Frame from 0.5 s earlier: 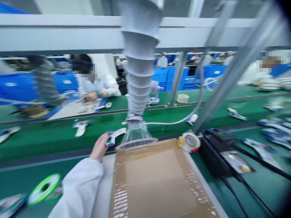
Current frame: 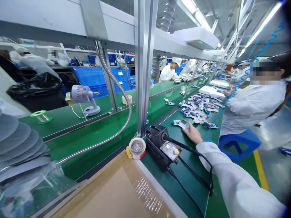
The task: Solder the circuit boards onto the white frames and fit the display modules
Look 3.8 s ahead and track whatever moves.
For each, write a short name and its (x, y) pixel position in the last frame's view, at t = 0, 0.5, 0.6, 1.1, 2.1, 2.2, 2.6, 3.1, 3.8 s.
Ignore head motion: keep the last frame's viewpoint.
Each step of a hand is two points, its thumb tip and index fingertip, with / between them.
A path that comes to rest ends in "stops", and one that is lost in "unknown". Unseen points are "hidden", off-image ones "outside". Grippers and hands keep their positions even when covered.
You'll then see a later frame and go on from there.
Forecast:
white frame with circuit board and blue display: (182, 125) outside outside outside outside outside outside outside hidden
right hand: (181, 125)/(184, 122) (206, 199)/(196, 171) outside outside outside outside outside outside outside

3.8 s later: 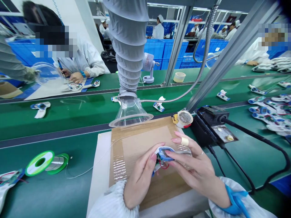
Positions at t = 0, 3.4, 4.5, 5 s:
white frame with circuit board and blue display: (164, 156) outside hidden hidden
white frame with circuit board and blue display: hidden (133, 175) (152, 161) (164, 151)
left hand: (156, 155)/(165, 146) (153, 194)/(155, 184) (154, 163)/(153, 148) (167, 154)/(166, 135)
right hand: (174, 158)/(166, 155) (168, 170)/(161, 161) (159, 165)/(153, 151) (178, 157)/(171, 147)

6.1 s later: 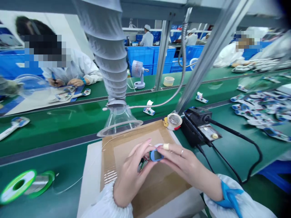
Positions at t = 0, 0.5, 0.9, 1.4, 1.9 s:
left hand: (155, 161)/(152, 141) (156, 157)/(150, 135) (156, 158)/(150, 136) (155, 165)/(152, 145) (154, 165)/(145, 141)
right hand: (164, 160)/(155, 149) (166, 161)/(162, 153) (168, 161)/(160, 150) (161, 156)/(158, 157) (164, 164)/(157, 161)

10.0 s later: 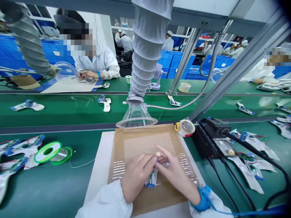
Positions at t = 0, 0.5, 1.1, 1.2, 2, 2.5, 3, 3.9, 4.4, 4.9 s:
white frame with circuit board and blue display: (154, 173) (149, 155) (150, 158) (150, 157) (153, 156) (157, 157) (159, 156) (147, 166) (113, 116) (115, 112)
white frame with circuit board and blue display: (105, 102) (105, 102) (105, 102) (105, 102) (105, 102) (105, 102) (105, 102) (105, 102) (105, 102) (154, 96)
left hand: (153, 164)/(158, 157) (153, 161)/(153, 150) (156, 164)/(156, 153) (156, 165)/(158, 153) (158, 164)/(159, 151) (161, 167)/(163, 155) (156, 160)/(158, 145) (154, 172)/(156, 164) (110, 106)/(110, 112) (99, 127)/(104, 122)
right hand: (152, 162)/(152, 146) (159, 160)/(155, 148) (160, 163)/(155, 152) (161, 164)/(155, 152) (166, 164)/(160, 154) (166, 159)/(164, 161) (169, 166)/(164, 160) (160, 172)/(153, 164) (151, 100)/(152, 95) (146, 91)/(148, 88)

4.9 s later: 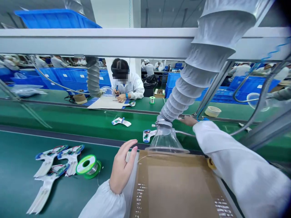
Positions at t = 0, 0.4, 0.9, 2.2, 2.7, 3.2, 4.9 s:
white frame with circuit board and blue display: (181, 117) (271, 215) outside (193, 205) (195, 204) (199, 207) (129, 174)
left hand: (136, 148)/(138, 143) (172, 196)/(183, 174) outside (194, 214)/(199, 198) (197, 214)/(200, 198) outside/(205, 205) (127, 166)/(126, 165)
right hand: (174, 113)/(176, 110) (248, 193)/(244, 156) outside/(235, 213) outside/(205, 200) outside/(207, 205) (209, 211)/(207, 215) (192, 131)/(190, 121)

